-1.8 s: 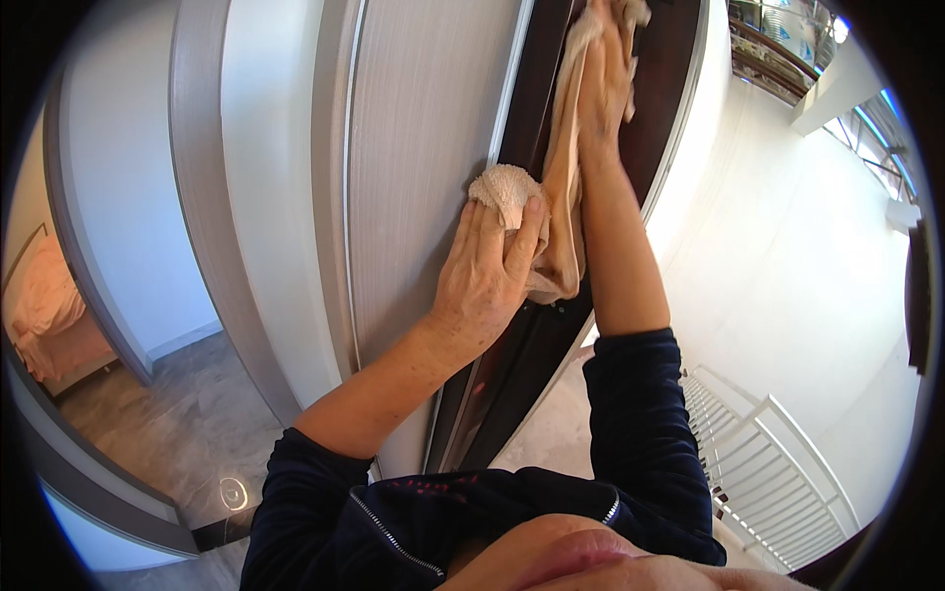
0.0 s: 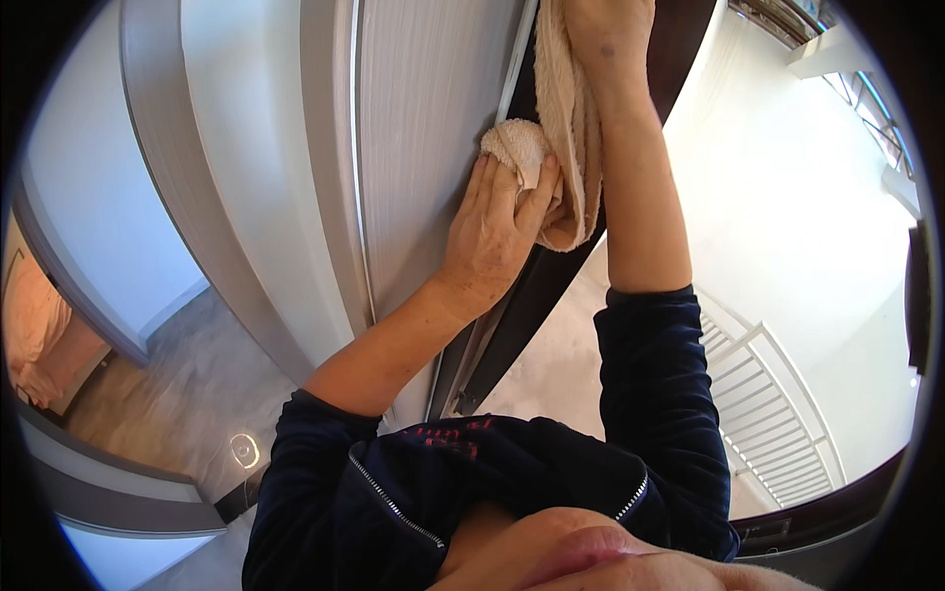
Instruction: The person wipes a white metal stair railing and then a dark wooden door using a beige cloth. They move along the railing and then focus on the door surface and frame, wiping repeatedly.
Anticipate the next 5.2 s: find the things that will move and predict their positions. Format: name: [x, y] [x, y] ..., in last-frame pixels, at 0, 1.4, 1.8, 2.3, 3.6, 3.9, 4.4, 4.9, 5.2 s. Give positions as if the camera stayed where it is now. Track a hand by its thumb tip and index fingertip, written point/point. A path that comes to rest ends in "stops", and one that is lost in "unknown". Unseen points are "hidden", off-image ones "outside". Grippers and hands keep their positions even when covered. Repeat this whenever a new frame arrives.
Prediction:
beige towel: [561, 155] [480, 262] [467, 295] [473, 310] [524, 312] [524, 287] stops
left hand: [530, 200]/[547, 161] [469, 312]/[457, 273] [458, 347]/[459, 319] [451, 328]/[463, 301] [517, 287]/[552, 277] [516, 269]/[560, 244] [508, 281]/[556, 247] stops
right hand: outside [457, 228]/[510, 168] [454, 276]/[495, 227] [472, 285]/[492, 249] [586, 307]/[582, 292] [583, 273]/[587, 258] [566, 260]/[575, 246] [570, 254]/[577, 238] [572, 236]/[582, 221]

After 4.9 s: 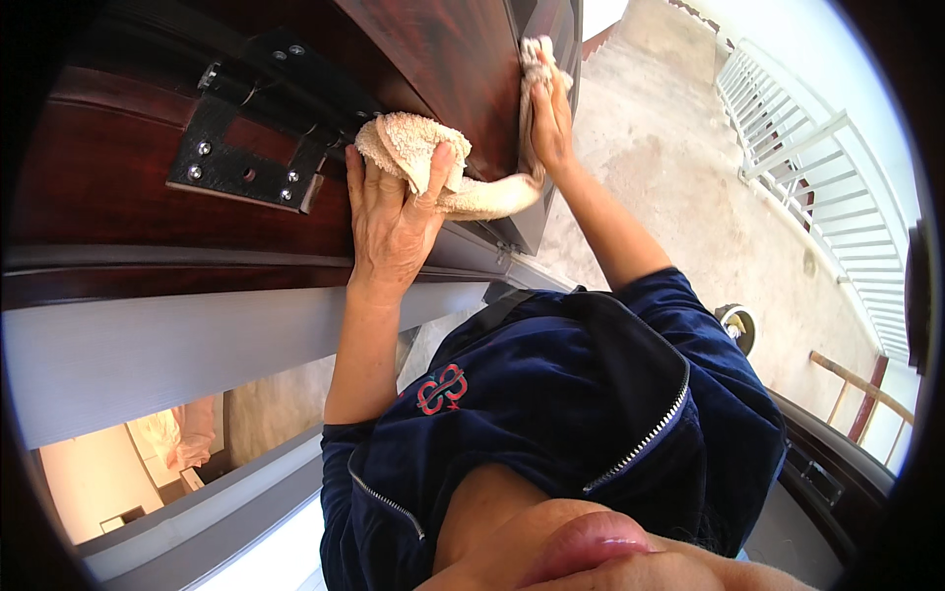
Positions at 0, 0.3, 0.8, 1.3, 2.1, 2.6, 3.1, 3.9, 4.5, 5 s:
beige towel: [461, 180] [464, 181] [472, 182] [473, 196] [544, 172] [500, 200] [491, 157] [522, 113] [494, 195] [411, 320]
left hand: [442, 190]/[454, 147] [441, 192]/[452, 149] [435, 189]/[449, 150] [436, 194]/[452, 155] [452, 199]/[442, 192] [429, 156]/[423, 140] [439, 193]/[438, 136] [477, 207]/[473, 184] [449, 238]/[428, 190] [411, 342]/[350, 281]
right hand: [538, 83]/[543, 52] [532, 54]/[542, 22] [538, 106]/[544, 95] [561, 142]/[559, 155] [581, 136]/[595, 126] [541, 169]/[553, 147] [519, 90]/[524, 68] outside [469, 172]/[478, 161] [360, 322]/[360, 269]

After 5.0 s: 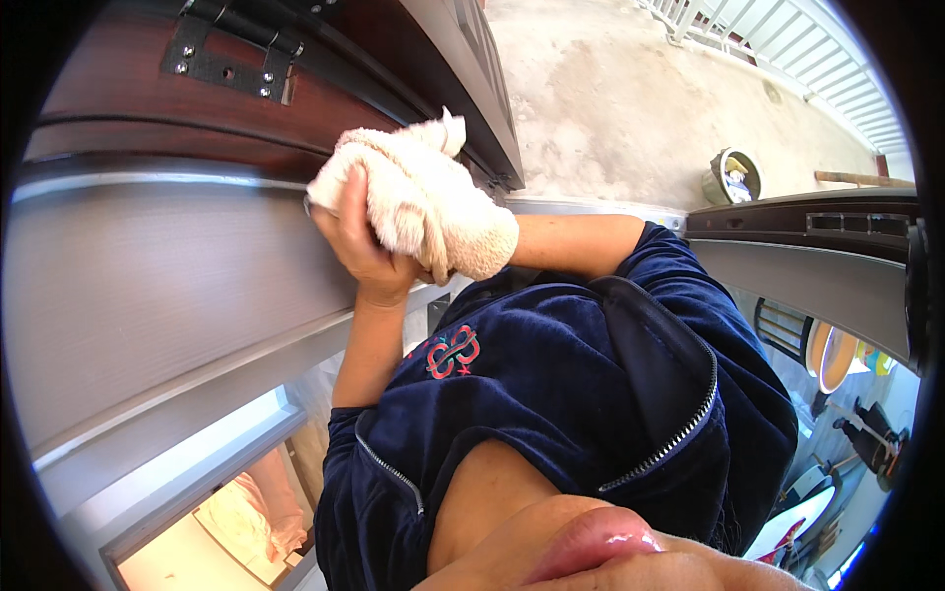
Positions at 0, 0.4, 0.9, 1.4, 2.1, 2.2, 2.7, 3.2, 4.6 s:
beige towel: [421, 195] [437, 146] [432, 2] [500, 121] [371, 177] [373, 178] [448, 184] [415, 158] [421, 207]
left hand: [429, 211]/[342, 167] [375, 176]/[329, 148] [353, 132]/[343, 114] [361, 125]/[363, 104] [295, 224]/[215, 211] [313, 222]/[224, 217] [421, 200]/[416, 187] [415, 218]/[414, 214] [448, 283]/[451, 270]
right hand: [371, 234]/[351, 174] [424, 172]/[394, 125] [365, 83]/[362, 65] [472, 111]/[476, 83] [293, 213]/[235, 165] [300, 231]/[241, 184] [430, 205]/[404, 186] [399, 190]/[387, 161] [430, 251]/[392, 228]

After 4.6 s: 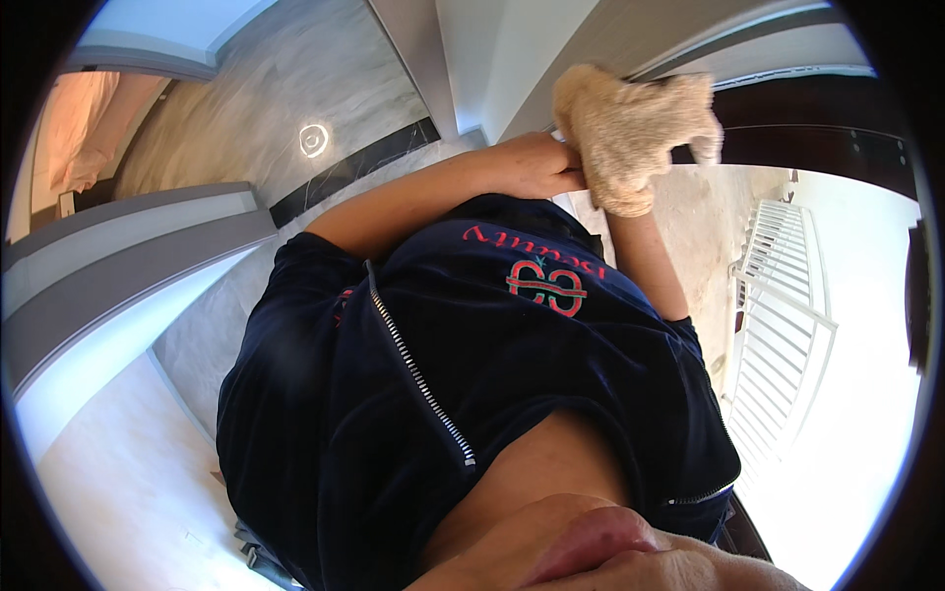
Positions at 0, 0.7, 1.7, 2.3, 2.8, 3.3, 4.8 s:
beige towel: [628, 130] [630, 156] [586, 130] [592, 110] [596, 111] [611, 104] [609, 43]
left hand: [588, 189]/[584, 179] [588, 178]/[594, 160] [574, 120]/[583, 96] [587, 110]/[592, 75] unknown
right hand: [581, 145]/[589, 99] [588, 128]/[627, 101] [577, 137]/[586, 129] [581, 128]/[589, 93] [586, 120]/[597, 88] [595, 113]/[618, 77] [591, 104]/[627, 46]

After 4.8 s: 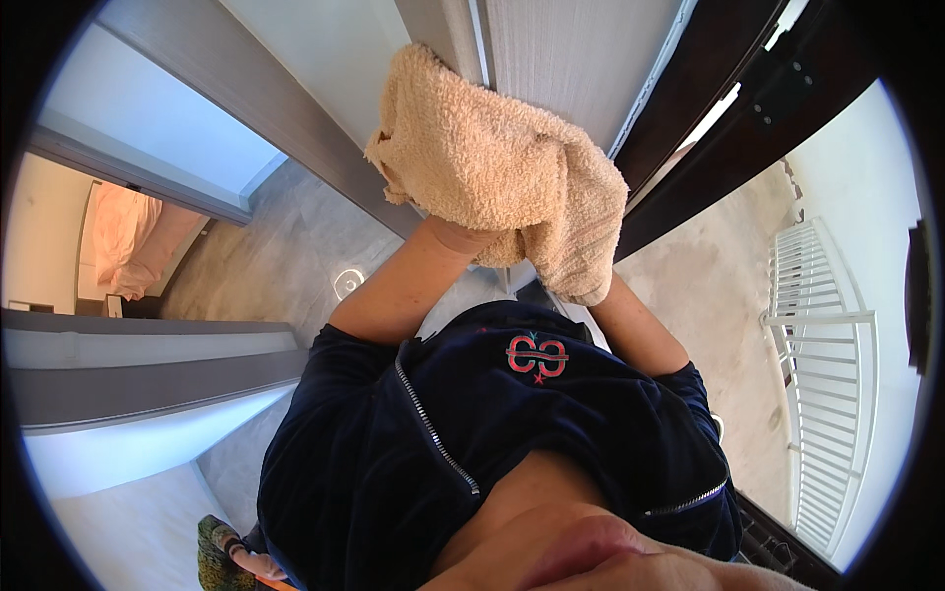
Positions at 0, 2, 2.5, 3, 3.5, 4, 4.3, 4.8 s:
beige towel: [502, 165] [500, 196] [477, 189] [448, 215] [425, 236] [554, 148] [530, 176] [523, 194]
left hand: [535, 185]/[522, 131] [495, 180]/[492, 153] unknown
right hand: [510, 224]/[528, 158] [508, 227]/[522, 170] [510, 277]/[522, 215] [501, 303]/[502, 231] [609, 211]/[600, 188] [597, 119]/[672, 70] [584, 186]/[620, 139] [596, 198]/[614, 171]

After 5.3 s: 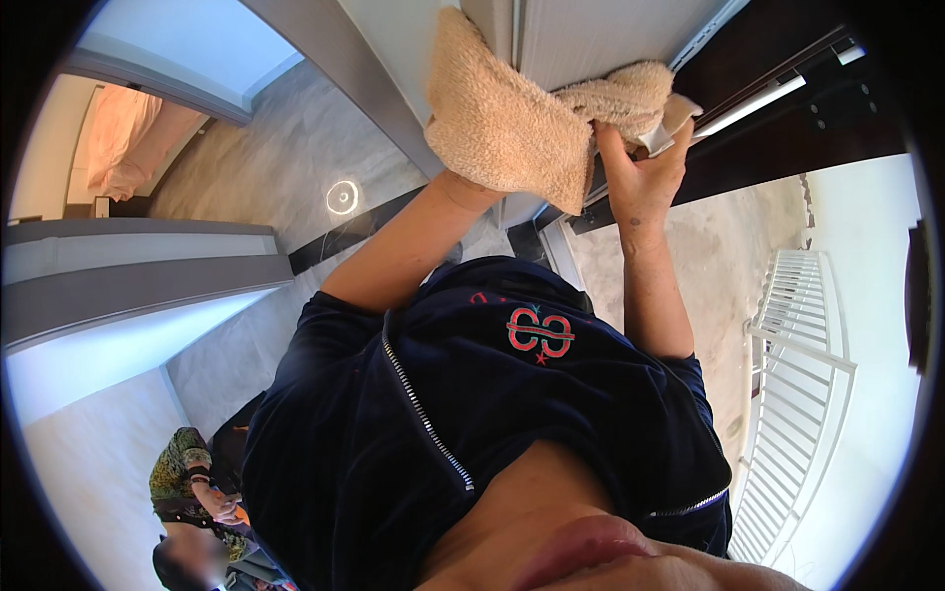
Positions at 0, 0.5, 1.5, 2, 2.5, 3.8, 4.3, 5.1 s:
beige towel: [543, 121] [533, 127] [516, 159] [502, 185] [503, 185] [523, 135] [529, 121] [508, 195]
right hand: [596, 121]/[643, 99] [577, 121]/[621, 103] [556, 153]/[591, 135] [543, 180]/[567, 160] [546, 180]/[564, 160] [546, 133]/[561, 123] [560, 135]/[587, 119] [525, 202]/[527, 186]

